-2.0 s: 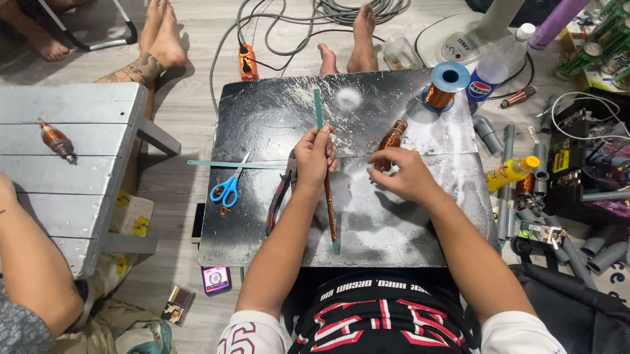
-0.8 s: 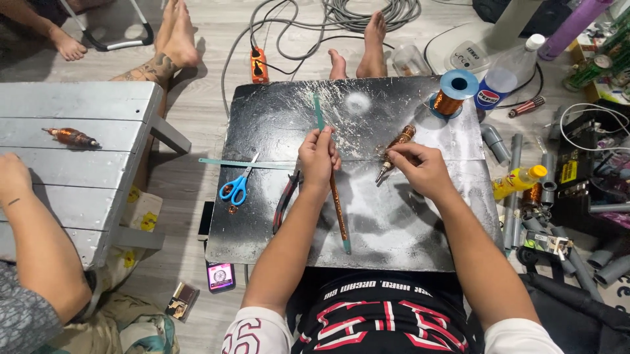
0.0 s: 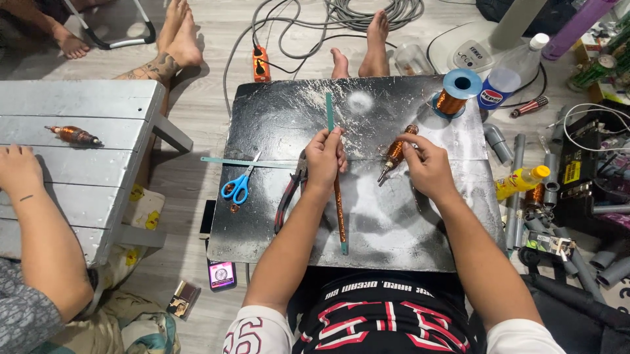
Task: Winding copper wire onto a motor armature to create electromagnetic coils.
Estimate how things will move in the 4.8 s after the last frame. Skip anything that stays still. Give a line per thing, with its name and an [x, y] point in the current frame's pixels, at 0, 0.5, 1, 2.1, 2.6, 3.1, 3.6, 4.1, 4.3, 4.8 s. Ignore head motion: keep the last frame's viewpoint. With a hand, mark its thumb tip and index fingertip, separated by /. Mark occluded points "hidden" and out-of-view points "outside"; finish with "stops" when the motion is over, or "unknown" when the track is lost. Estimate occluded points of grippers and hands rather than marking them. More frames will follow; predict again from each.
green hacksaw blade wrapped in copper wire: [336, 175] [336, 176] [338, 176] [327, 171] [313, 171] [349, 185] stops
left hand: [336, 128]/[343, 132] [336, 129]/[342, 133] [340, 131]/[346, 136] [315, 119]/[325, 124] [295, 117]/[303, 119] [368, 145]/[371, 151] [366, 152]/[358, 142] [364, 151]/[359, 148] [366, 150]/[365, 146] [374, 154]/[364, 148]
right hand: [407, 146]/[396, 140] [410, 148]/[396, 141] [394, 156]/[390, 149] [386, 166]/[383, 164] [395, 152]/[400, 161] [369, 169]/[377, 149] [385, 158]/[379, 156] stops

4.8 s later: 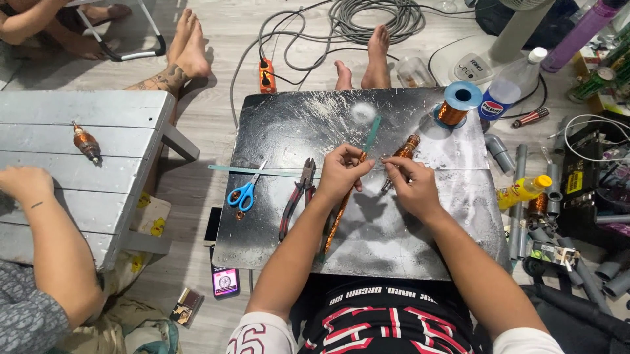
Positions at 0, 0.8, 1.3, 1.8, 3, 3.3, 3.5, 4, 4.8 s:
left hand: [373, 162]/[364, 157] [367, 154]/[372, 159] [372, 164]/[366, 156] [369, 161]/[372, 162] [372, 167]/[362, 163] [371, 165]/[367, 167] [372, 163]/[371, 168] [376, 164]/[371, 161] [371, 164]/[367, 161]

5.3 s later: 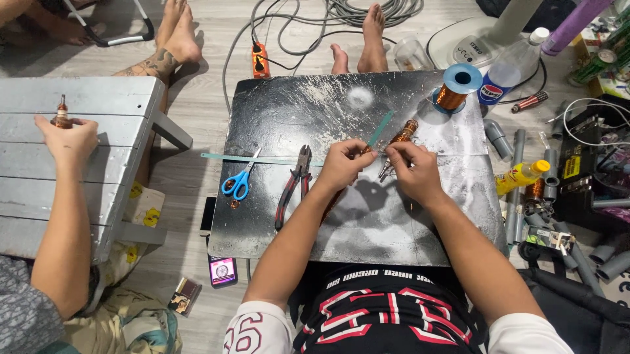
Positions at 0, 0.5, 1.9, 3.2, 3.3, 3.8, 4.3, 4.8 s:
left hand: [371, 153]/[370, 153] [368, 152]/[362, 152] [373, 145]/[368, 158] [367, 146]/[363, 142] [371, 146]/[365, 142] [377, 145]/[375, 144] [377, 150]/[369, 149] [375, 148]/[371, 141]

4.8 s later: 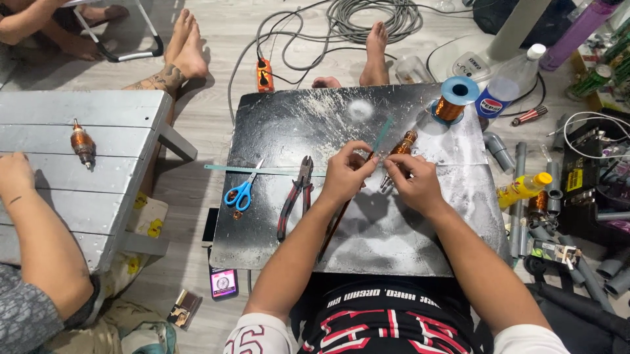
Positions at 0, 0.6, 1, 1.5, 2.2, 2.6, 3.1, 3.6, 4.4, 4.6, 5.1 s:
left hand: [375, 160]/[371, 153] [374, 161]/[370, 155] [374, 161]/[370, 155] [373, 158]/[376, 158] [381, 164]/[375, 161] [380, 162]/[380, 165] [375, 158]/[384, 166] [380, 157]/[380, 168] [386, 171]/[375, 166] [388, 178]/[374, 170] [388, 173]/[378, 172]

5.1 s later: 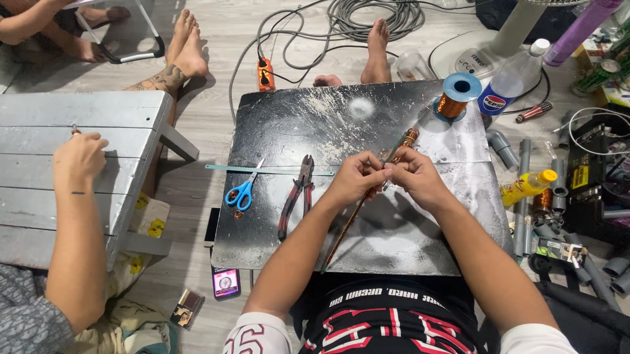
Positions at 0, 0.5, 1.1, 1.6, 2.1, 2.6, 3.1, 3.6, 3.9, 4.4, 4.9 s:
green hacksaw blade wrapped in copper wire: [362, 201] [360, 196] [360, 198] [362, 190] [363, 192] [361, 185] [358, 185] [358, 195] [361, 188] [361, 191] [360, 197]
left hand: [390, 172]/[379, 171] [378, 156]/[381, 167] [388, 168]/[379, 168] [380, 156]/[384, 168] [392, 171]/[384, 168] [376, 160]/[376, 162] [379, 162]/[373, 153] [376, 162]/[379, 163] [380, 163]/[381, 161] [383, 166]/[383, 168] [387, 178]/[374, 167]

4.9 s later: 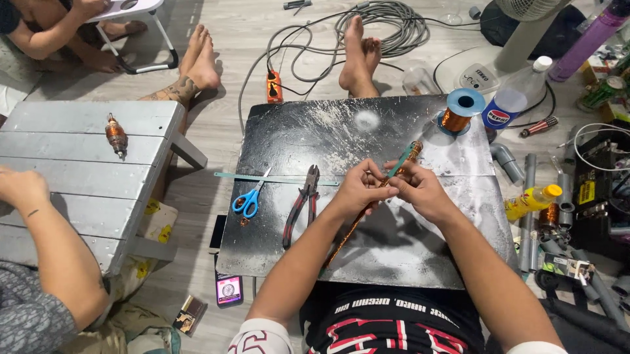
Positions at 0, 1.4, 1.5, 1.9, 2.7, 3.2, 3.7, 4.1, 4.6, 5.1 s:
green hacksaw blade wrapped in copper wire: [366, 208] [370, 203] [369, 200] [368, 193] [369, 198] stops
left hand: [394, 190]/[381, 179] [393, 185]/[388, 190] [389, 178]/[387, 186] [387, 178]/[388, 179] [384, 165]/[385, 194] [392, 181]/[386, 181] [390, 179]/[386, 184] [393, 185]/[382, 181] [385, 173]/[389, 185] [390, 179]/[390, 188]
right hand: [388, 175]/[384, 166] [392, 175]/[392, 179] [397, 176]/[393, 175] [399, 172]/[390, 169] [405, 169]/[393, 155] [399, 173]/[388, 163] [398, 171]/[393, 165] [401, 170]/[391, 160] [400, 169]/[392, 161] [399, 169]/[396, 171]

